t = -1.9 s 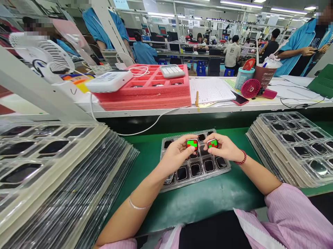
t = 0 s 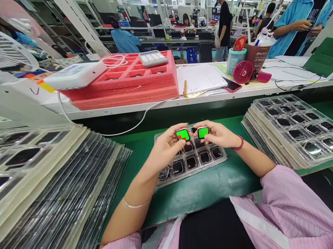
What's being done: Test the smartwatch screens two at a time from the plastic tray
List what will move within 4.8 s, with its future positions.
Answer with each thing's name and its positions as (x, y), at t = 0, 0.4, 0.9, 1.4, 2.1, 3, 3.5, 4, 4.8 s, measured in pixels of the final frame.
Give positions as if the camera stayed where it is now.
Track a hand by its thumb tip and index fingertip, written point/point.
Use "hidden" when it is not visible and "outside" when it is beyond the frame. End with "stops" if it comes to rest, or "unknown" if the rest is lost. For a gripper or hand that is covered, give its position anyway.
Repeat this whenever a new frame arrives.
right hand: (203, 139)/(193, 129) (202, 144)/(194, 133) (206, 142)/(195, 131) (205, 143)/(193, 132) (206, 142)/(192, 133) (201, 131)/(195, 124) (201, 134)/(190, 124) (201, 137)/(191, 126) (202, 137)/(196, 128)

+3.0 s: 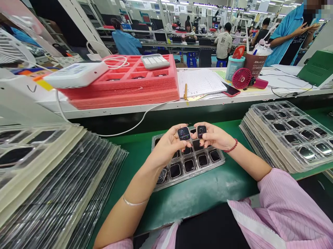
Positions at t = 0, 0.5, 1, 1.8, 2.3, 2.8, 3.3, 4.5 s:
square smartwatch with silver rim: (184, 133) (187, 135) (191, 136) (181, 142) (184, 133) (186, 135) (197, 145) (197, 145)
square smartwatch with silver rim: (201, 131) (208, 130) (207, 133) (198, 138) (198, 131) (203, 130) (209, 143) (209, 143)
square smartwatch with silver rim: (162, 176) (162, 176) (162, 176) (162, 176) (162, 176) (162, 176) (162, 176) (183, 135)
square smartwatch with silver rim: (175, 170) (175, 170) (175, 170) (175, 170) (175, 170) (175, 170) (175, 170) (199, 129)
right hand: (201, 134)/(195, 126) (201, 137)/(190, 127) (201, 140)/(191, 128) (201, 140)/(196, 131) (199, 137)/(193, 126) (201, 132)/(197, 127) (207, 136)/(207, 136) (203, 131)/(193, 122)

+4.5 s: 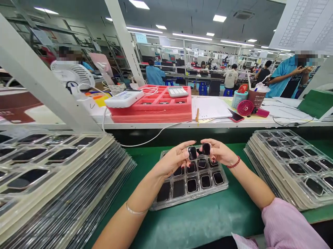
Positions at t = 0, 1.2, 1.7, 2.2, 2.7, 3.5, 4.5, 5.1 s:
square smartwatch with silver rim: (206, 149) (205, 152) (204, 155) (205, 156) (206, 152) (205, 154) (206, 152) (206, 156)
left hand: (191, 153)/(195, 142) (197, 158)/(196, 150) (197, 156)/(196, 153) (197, 158)/(197, 154) (196, 155)/(197, 153) (196, 159)/(195, 151) (196, 161)/(197, 150) (197, 158)/(198, 155)
right hand: (210, 151)/(202, 142) (203, 157)/(199, 149) (202, 158)/(198, 153) (203, 159)/(198, 155) (203, 154)/(199, 149) (206, 160)/(198, 149) (206, 160)/(200, 147) (204, 157)/(199, 153)

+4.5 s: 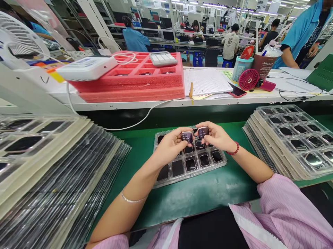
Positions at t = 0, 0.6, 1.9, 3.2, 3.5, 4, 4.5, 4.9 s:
left hand: (192, 143)/(193, 131) (193, 139)/(194, 136) (193, 140)/(192, 132) (191, 141)/(191, 126) stops
right hand: (204, 140)/(196, 127) (201, 138)/(195, 134) (200, 141)/(193, 131) (203, 143)/(194, 131) (203, 141)/(194, 130) (202, 138)/(194, 127) (202, 141)/(194, 130) (203, 142)/(194, 130)

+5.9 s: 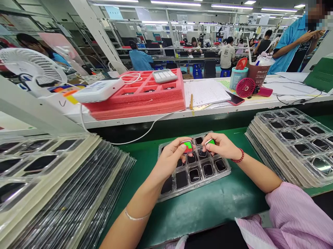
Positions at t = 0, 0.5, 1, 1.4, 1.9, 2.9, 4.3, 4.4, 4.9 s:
square smartwatch with silver rim: (210, 143) (209, 142) (209, 143) (206, 143) (208, 144) (205, 143) (205, 139) (206, 139) (207, 143)
left hand: (190, 143)/(192, 141) (194, 149)/(192, 139) (193, 148)/(192, 143) (194, 151)/(191, 142) (193, 154)/(191, 140) (192, 153)/(191, 140) (195, 149)/(191, 135) stops
right hand: (203, 147)/(202, 145) (205, 149)/(201, 140) (205, 149)/(201, 144) (206, 148)/(198, 141) (208, 150)/(200, 143) (209, 150)/(198, 140) (203, 149)/(199, 134) (202, 149)/(199, 136) (204, 149)/(199, 142)

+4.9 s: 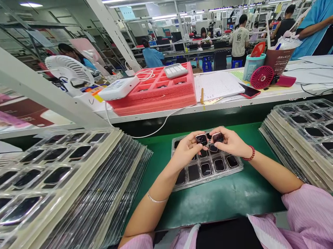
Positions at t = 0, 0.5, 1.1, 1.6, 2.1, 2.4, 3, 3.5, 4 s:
square smartwatch with silver rim: (201, 140) (201, 141) (201, 141) (200, 142) (201, 142) (201, 141) (203, 192) (188, 205) (200, 138)
square smartwatch with silver rim: (218, 138) (218, 138) (219, 138) (217, 140) (219, 140) (218, 140) (220, 136) (220, 145) hidden
left hand: (206, 144)/(205, 134) (206, 145)/(205, 135) (206, 145)/(205, 135) (207, 144)/(205, 138) (207, 145)/(206, 136) (206, 147)/(206, 135) (181, 212)/(220, 178) (158, 236)/(217, 184) (203, 140)/(203, 130)
right hand: (215, 144)/(210, 137) (216, 145)/(211, 137) (216, 144)/(211, 137) (217, 145)/(209, 139) (216, 145)/(210, 139) (217, 147)/(210, 139) (217, 139)/(211, 131) (229, 145)/(216, 136) unknown

